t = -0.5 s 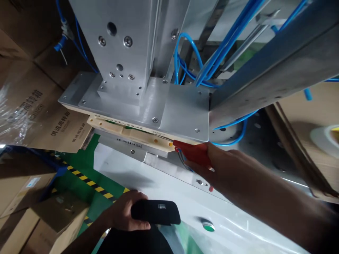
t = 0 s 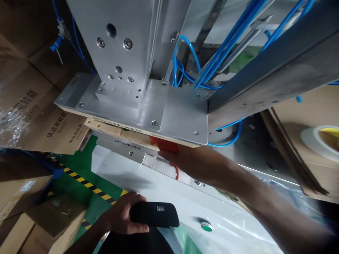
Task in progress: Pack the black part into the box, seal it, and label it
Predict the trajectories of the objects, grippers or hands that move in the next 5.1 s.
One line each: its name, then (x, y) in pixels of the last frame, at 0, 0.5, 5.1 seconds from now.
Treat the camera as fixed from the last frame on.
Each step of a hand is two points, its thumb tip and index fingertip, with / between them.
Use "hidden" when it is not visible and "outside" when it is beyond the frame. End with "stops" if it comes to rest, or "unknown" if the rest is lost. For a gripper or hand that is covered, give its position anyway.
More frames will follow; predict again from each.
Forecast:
black plastic part: (147, 214) (148, 214) (143, 220)

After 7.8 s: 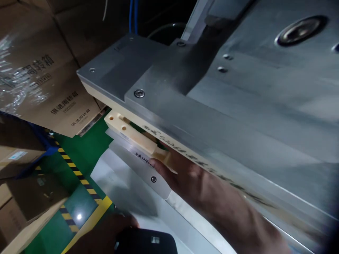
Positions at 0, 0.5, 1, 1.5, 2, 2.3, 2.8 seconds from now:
black plastic part: (140, 243) (143, 240) (109, 210) (178, 171) (174, 154) (169, 151) (165, 149)
left hand: outside/(138, 236) outside/(142, 230) (100, 222)/(105, 190) (155, 166)/(164, 146) unknown

